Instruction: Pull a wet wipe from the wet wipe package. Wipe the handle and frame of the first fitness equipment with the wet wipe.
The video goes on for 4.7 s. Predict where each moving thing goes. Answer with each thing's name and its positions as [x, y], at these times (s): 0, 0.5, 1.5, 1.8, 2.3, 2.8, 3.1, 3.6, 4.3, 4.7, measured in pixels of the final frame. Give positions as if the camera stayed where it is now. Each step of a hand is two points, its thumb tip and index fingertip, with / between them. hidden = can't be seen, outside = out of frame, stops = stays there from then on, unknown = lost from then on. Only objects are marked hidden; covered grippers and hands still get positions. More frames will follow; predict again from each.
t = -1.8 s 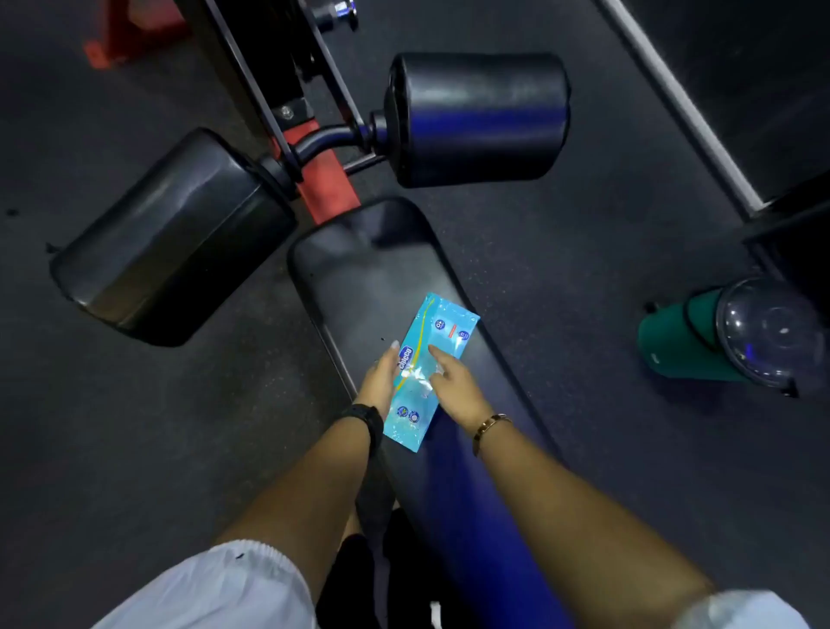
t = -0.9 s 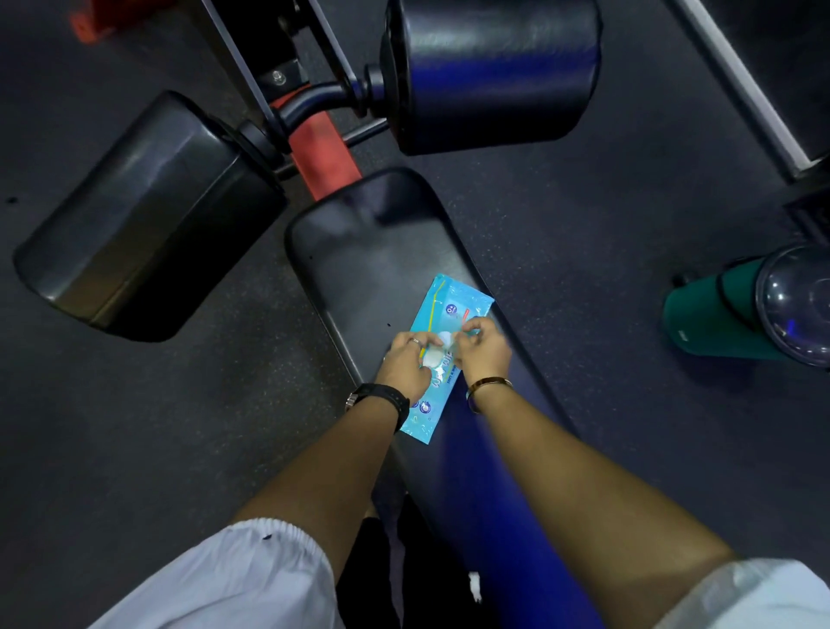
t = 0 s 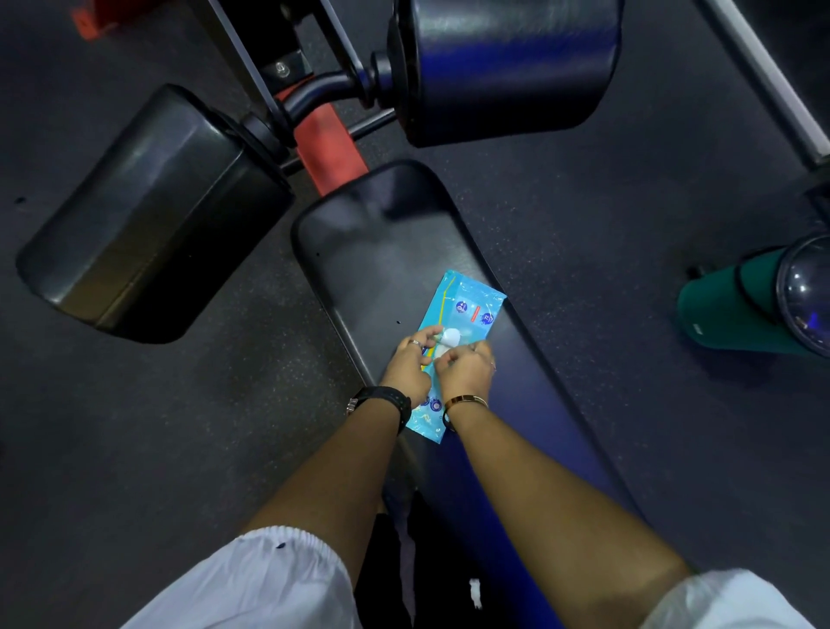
white wet wipe: [441, 351] [450, 354] [458, 289] [452, 212] hidden hidden hidden hidden hidden hidden
blue wet wipe package: [450, 354] [451, 357] [441, 415] [441, 415] [441, 415] [441, 415] hidden hidden hidden hidden
left hand: [410, 375]/[440, 331] [418, 377]/[440, 323] [442, 276]/[441, 283] [432, 192]/[421, 211] unknown
right hand: [447, 356]/[446, 361] [454, 361]/[455, 363] [457, 287]/[465, 279] [470, 211]/[481, 217] unknown

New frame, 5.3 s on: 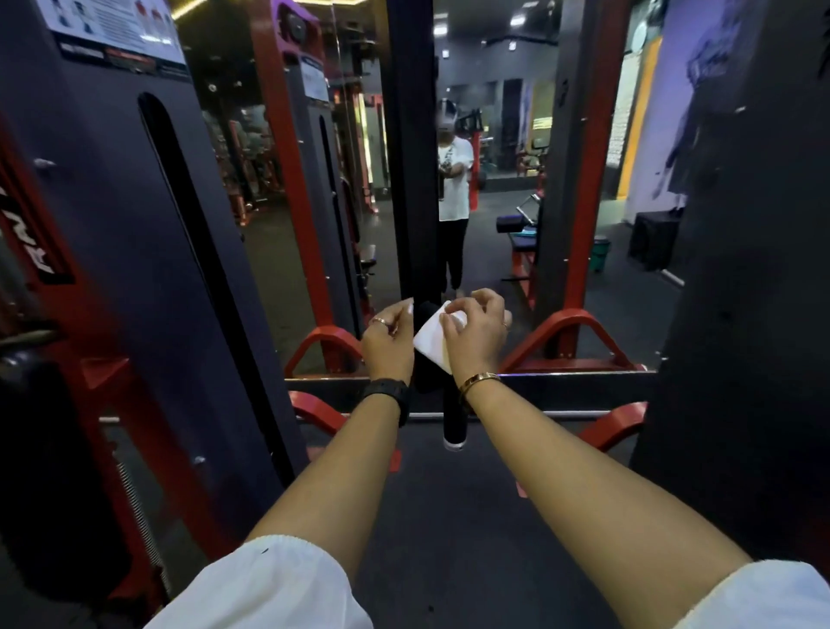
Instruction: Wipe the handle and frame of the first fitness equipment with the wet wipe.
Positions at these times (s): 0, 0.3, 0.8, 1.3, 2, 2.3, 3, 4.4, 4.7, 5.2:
white wet wipe: [437, 337] [435, 331] [427, 316] [423, 316] [442, 319] [448, 329] [469, 342] [448, 389] [449, 409] [450, 402]
left hand: [407, 311]/[414, 300] [420, 323]/[429, 290] [428, 325]/[433, 286] [428, 322]/[433, 280] [433, 319]/[440, 283] [435, 322]/[438, 281] [439, 328]/[450, 292] [441, 344]/[461, 309] [451, 349]/[470, 317] [450, 351]/[466, 321]
right hand: [449, 317]/[449, 315] [426, 333]/[444, 319] [432, 312]/[438, 308] [431, 325]/[437, 304] [446, 327]/[452, 308] [461, 355]/[455, 321] [469, 368]/[452, 330] [456, 402]/[449, 374] [448, 413]/[454, 395] [450, 421]/[447, 398]

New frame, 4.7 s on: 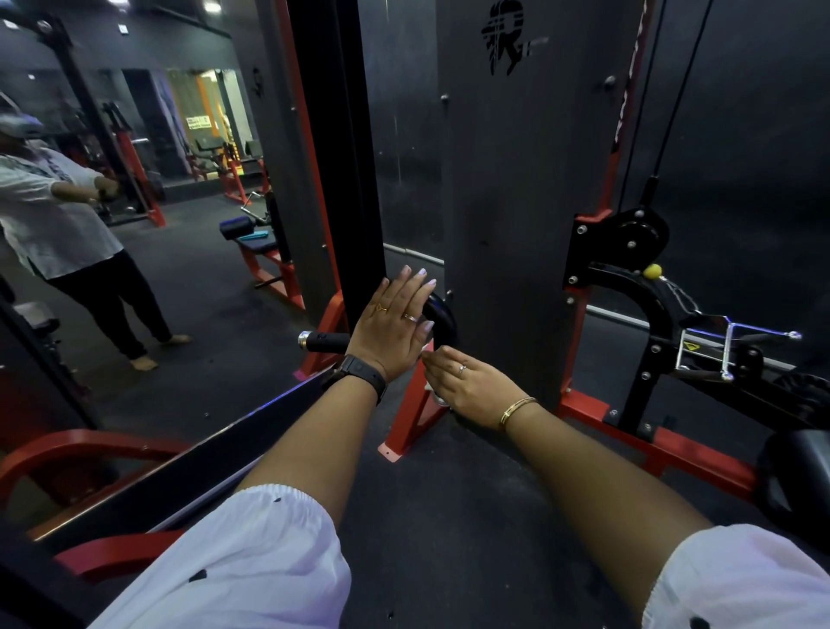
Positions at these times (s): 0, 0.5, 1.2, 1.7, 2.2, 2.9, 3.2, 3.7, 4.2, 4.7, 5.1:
white wet wipe: [433, 379] [425, 374] [466, 298] [449, 346] [453, 319] [461, 345] [442, 349] [436, 375] [496, 403] [445, 406] [460, 328]
left hand: [426, 317]/[425, 280] [424, 320]/[425, 285] [421, 321]/[426, 280] [417, 332]/[425, 277] [422, 326]/[427, 274] [431, 321]/[443, 287] [429, 323]/[444, 288] [436, 331]/[446, 289] [437, 325]/[446, 287] [437, 326]/[445, 289] [423, 330]/[444, 282]
right hand: [439, 380]/[426, 364] [436, 389]/[419, 373] [476, 319]/[476, 291] [451, 394]/[459, 335] [470, 344]/[475, 291] [476, 370]/[478, 325] [453, 392]/[443, 341] [443, 394]/[428, 371] [489, 424]/[493, 402] [457, 397]/[447, 395] [463, 331]/[445, 334]

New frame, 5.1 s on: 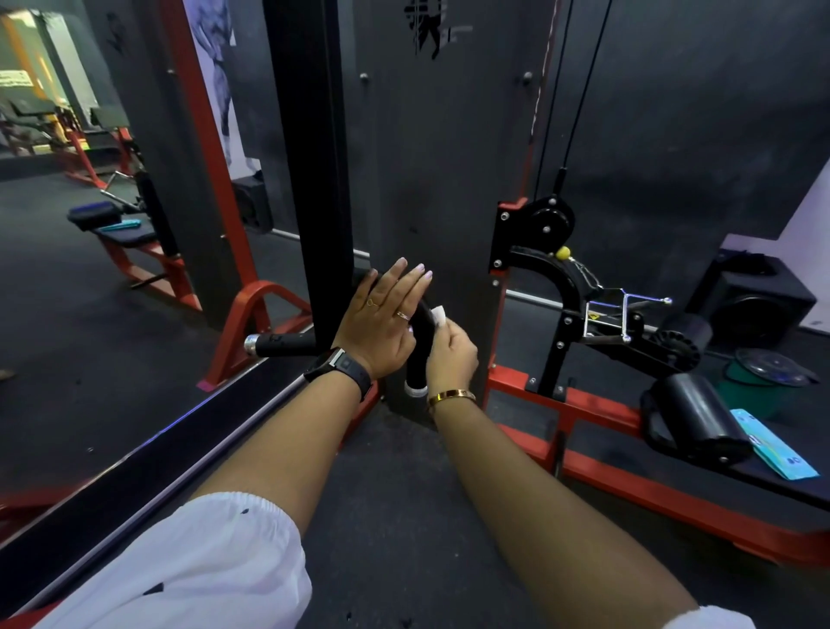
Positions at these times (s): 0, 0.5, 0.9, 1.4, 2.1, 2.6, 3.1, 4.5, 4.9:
white wet wipe: [438, 316] [439, 332] [410, 274] [428, 302] [395, 291] [393, 289] [382, 285] [367, 308] [404, 316]
left hand: [402, 321]/[421, 270] [405, 314]/[412, 268] [400, 294]/[392, 257] [404, 300]/[384, 267] [405, 292]/[388, 271] [415, 282]/[382, 278] [414, 286]/[378, 273] [422, 328]/[419, 328] [418, 348]/[406, 354]
right hand: [443, 319]/[423, 324] [434, 365]/[438, 321] [427, 294]/[414, 265] [452, 318]/[432, 286] [414, 313]/[403, 287] [410, 317]/[399, 294] [395, 308]/[391, 290] [356, 315]/[364, 296] [390, 317]/[401, 309]

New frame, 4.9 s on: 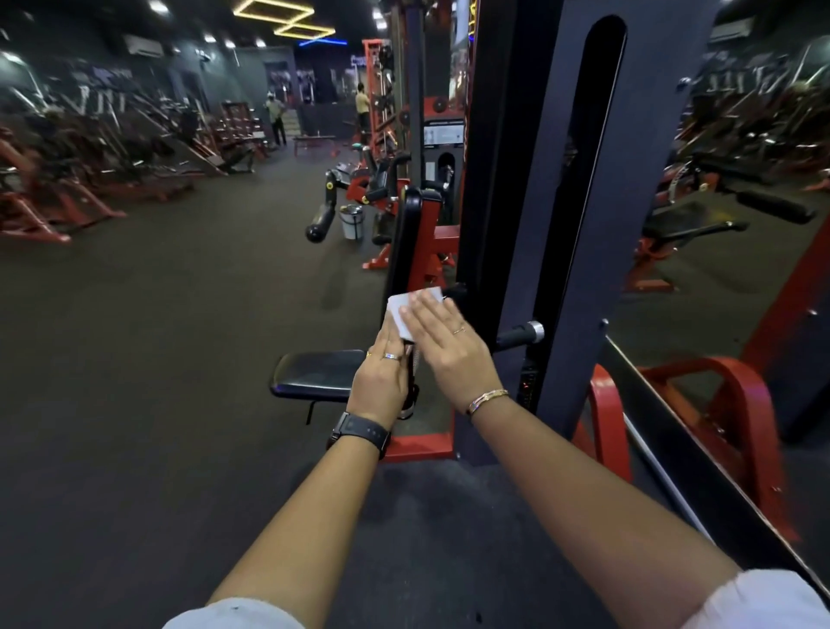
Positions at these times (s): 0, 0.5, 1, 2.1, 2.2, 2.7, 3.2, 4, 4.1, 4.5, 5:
white wet wipe: [412, 311] [429, 309] [455, 310] [400, 371] [398, 380] [390, 381] [405, 409] [406, 370] [406, 381] [468, 331] [438, 293]
left hand: [404, 347]/[397, 315] [402, 353]/[403, 312] [424, 353]/[431, 305] [428, 323]/[461, 304] [424, 320]/[457, 301] [423, 318]/[456, 302] [424, 320]/[457, 303] [426, 322]/[458, 301] [425, 320]/[456, 300] [420, 318]/[417, 281] [420, 339]/[404, 291]
right hand: [433, 324]/[413, 300] [455, 318]/[433, 293] [464, 326]/[450, 299] [413, 386]/[391, 367] [414, 396]/[392, 380] [405, 401]/[387, 383] [410, 415]/[402, 395] [421, 405]/[406, 358] [431, 418]/[403, 385] [460, 347]/[472, 313] [459, 313]/[448, 281]

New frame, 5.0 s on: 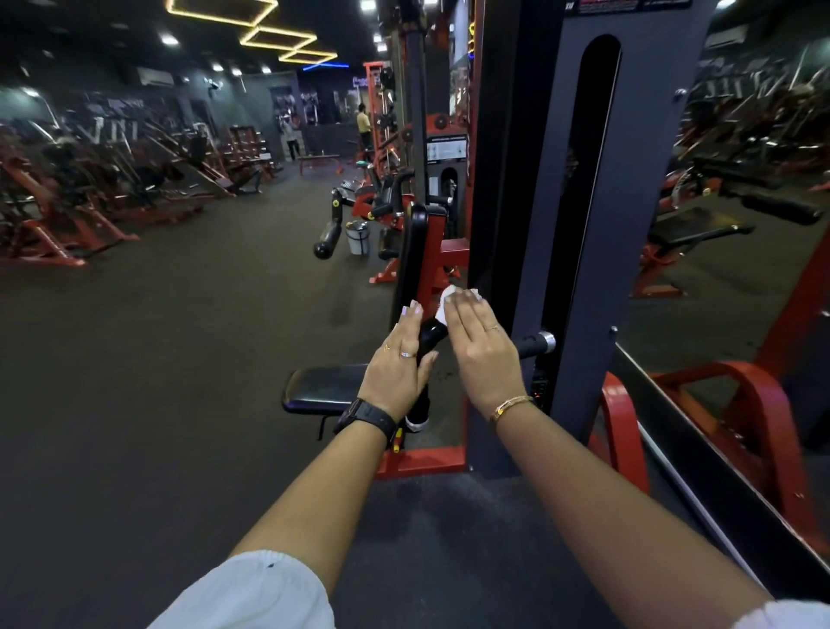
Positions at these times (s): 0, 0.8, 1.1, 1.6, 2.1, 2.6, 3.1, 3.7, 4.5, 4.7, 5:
white wet wipe: [449, 305] [452, 315] [447, 311] [451, 320] [462, 313] [445, 331] [474, 330] [459, 332] [551, 333] [567, 357] [561, 347]
left hand: [432, 351]/[416, 304] [433, 350]/[428, 310] [434, 350]/[428, 309] [432, 356]/[447, 315] [436, 329]/[467, 291] [488, 325]/[511, 301] [494, 337]/[529, 317] [509, 353]/[532, 313] [562, 381]/[603, 373] [567, 376]/[605, 368] [566, 383]/[609, 376]
right hand: [471, 324]/[458, 293] [475, 349]/[460, 304] [473, 338]/[457, 298] [462, 333]/[461, 300] [467, 338]/[473, 302] [449, 339]/[451, 323] [455, 354]/[475, 330] [442, 347]/[466, 329] [532, 338]/[562, 333] [544, 361]/[573, 358] [540, 356]/[563, 348]

